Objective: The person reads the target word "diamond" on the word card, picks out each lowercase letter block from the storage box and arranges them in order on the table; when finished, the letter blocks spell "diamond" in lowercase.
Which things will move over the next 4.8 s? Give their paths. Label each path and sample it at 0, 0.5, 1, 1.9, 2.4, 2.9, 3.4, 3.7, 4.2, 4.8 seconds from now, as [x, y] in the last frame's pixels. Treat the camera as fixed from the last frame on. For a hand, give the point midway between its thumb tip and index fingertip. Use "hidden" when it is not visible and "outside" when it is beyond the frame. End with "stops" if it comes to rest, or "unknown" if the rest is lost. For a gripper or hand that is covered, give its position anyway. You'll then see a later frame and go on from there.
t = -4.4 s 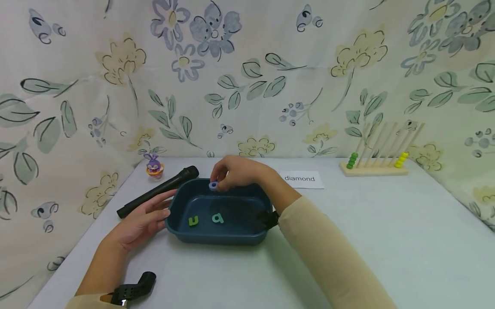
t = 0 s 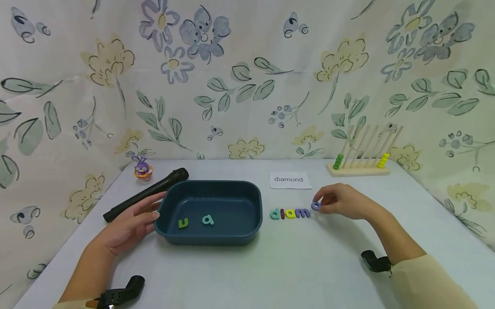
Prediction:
right hand: [316, 210] [317, 214] [316, 214] [318, 208] [318, 198] [306, 192] [287, 189] [274, 190] [255, 187] [234, 184]

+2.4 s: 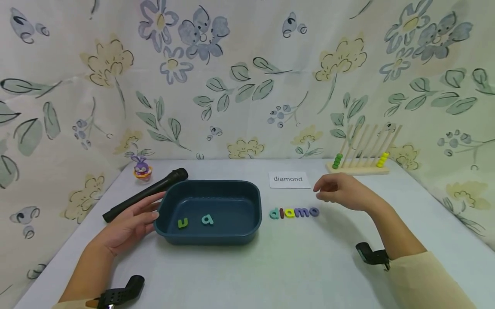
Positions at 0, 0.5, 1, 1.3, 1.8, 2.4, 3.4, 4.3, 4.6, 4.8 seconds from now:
right hand: [317, 197] [306, 191] [286, 189] [273, 189] [255, 187] [233, 184] [208, 190] [208, 210] [205, 216] [200, 216]

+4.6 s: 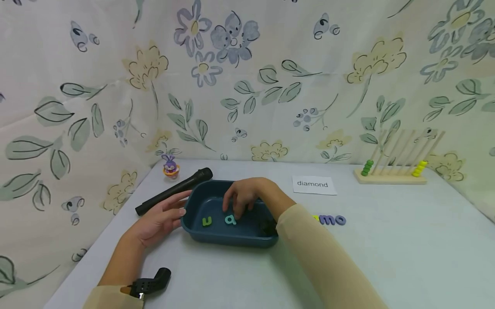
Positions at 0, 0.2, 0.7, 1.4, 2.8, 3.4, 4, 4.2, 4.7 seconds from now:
green letter n block: [207, 221] [207, 221] [207, 221] [210, 223] [217, 208] [216, 198] [220, 189] [221, 190] [230, 182]
right hand: [229, 216] [224, 216] [209, 219] [210, 225] [219, 210] [217, 200] [221, 192] [222, 191] [231, 182]

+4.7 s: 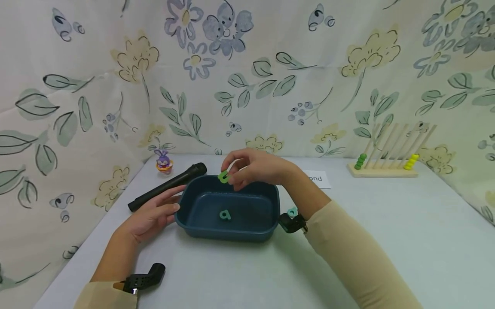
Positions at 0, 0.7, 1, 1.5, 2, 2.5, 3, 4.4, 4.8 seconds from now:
green letter n block: [224, 177] [250, 171] [261, 171] [280, 171] [290, 175] [305, 181] [318, 184] [352, 204] [347, 210]
right hand: [225, 177] [251, 171] [260, 170] [278, 174] [291, 176] [306, 184] [317, 185] [353, 207] [348, 214]

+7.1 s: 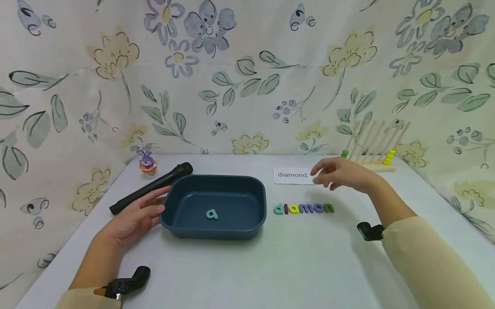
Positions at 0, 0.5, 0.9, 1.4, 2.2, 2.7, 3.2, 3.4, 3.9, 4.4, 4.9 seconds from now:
right hand: [313, 179] [285, 169] [263, 167] [237, 172] [210, 190] [209, 205] [212, 214] [211, 216] [212, 218] [210, 216] [210, 208]

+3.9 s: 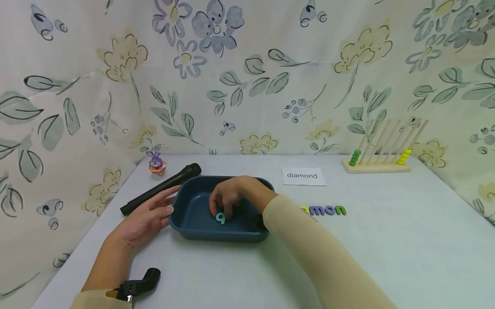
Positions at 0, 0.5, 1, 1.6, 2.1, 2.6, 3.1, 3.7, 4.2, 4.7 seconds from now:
teal letter d block: [220, 218] [217, 216] [217, 208] [218, 206] [214, 202] [216, 192] [218, 184] [226, 181] [232, 173] [241, 167]
right hand: [221, 219] [219, 218] [218, 209] [219, 207] [216, 204] [216, 194] [217, 187] [223, 183] [228, 173] [236, 169]

